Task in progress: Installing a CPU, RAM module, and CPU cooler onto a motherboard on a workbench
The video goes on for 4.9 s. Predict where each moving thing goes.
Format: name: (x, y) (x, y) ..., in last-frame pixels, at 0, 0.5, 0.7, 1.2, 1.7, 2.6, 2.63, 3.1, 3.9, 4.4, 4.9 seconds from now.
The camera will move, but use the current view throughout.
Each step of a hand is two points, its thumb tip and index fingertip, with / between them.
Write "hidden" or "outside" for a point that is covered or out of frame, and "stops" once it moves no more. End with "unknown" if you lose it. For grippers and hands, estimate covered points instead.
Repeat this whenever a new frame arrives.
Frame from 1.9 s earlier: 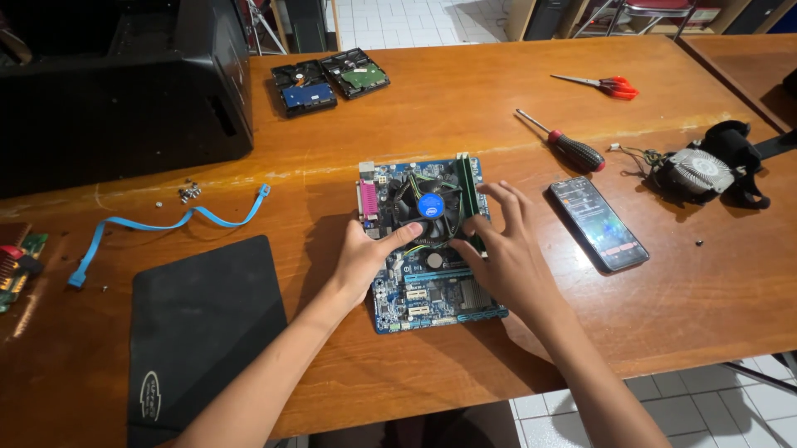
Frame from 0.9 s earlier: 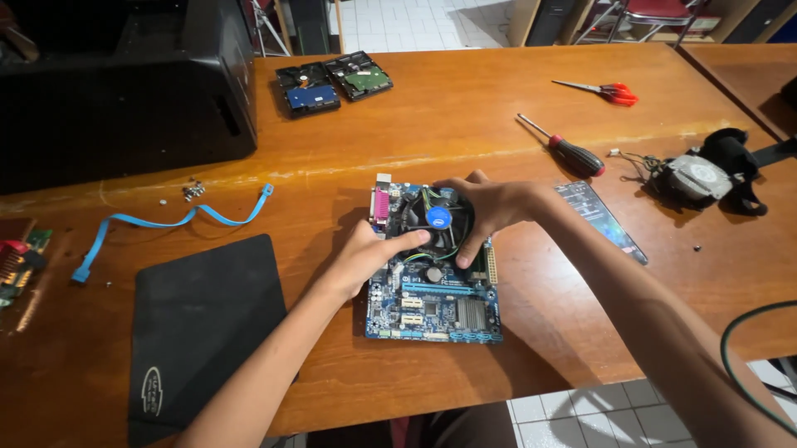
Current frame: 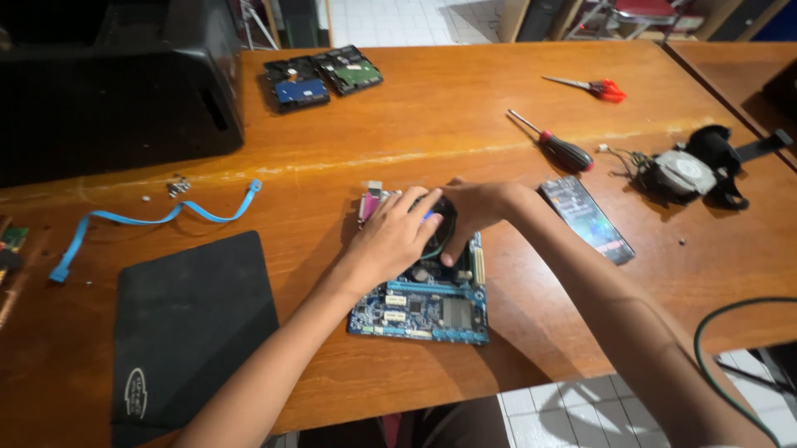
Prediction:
left hand: (435, 217)/(444, 190) (438, 215)/(442, 197) (437, 215)/(440, 198) (439, 214)/(440, 198) (389, 226)/(384, 217) (375, 252)/(374, 247) (376, 252)/(374, 248) (380, 257)/(373, 250) stops
right hand: (448, 269)/(432, 206) (445, 273)/(437, 212) (445, 272)/(437, 214) (443, 273)/(433, 212) (445, 273)/(428, 186) (401, 258)/(400, 255) (403, 258)/(401, 255) (405, 280)/(400, 270) (400, 274)/(391, 267) stops

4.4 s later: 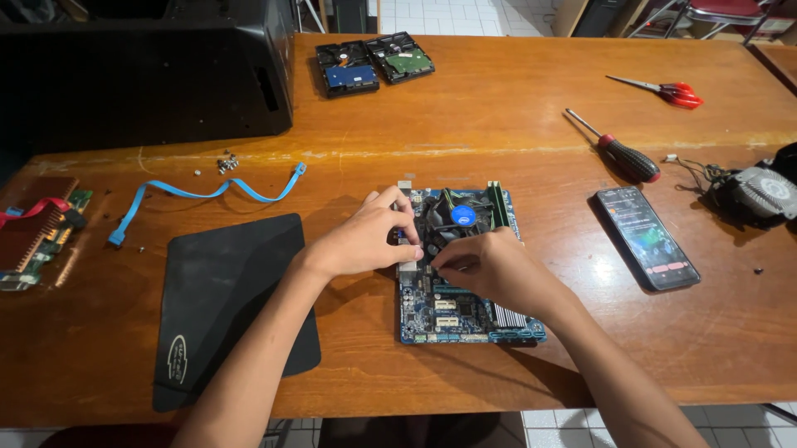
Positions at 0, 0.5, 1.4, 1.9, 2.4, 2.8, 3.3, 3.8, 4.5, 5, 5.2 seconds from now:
right hand: (446, 275)/(434, 269) (442, 270)/(431, 269) (447, 278)/(444, 263) (442, 272)/(437, 267) (438, 259)/(429, 263) (450, 269)/(447, 269) (457, 269)/(456, 274) (461, 268)/(461, 274) (441, 258)/(442, 257) stops

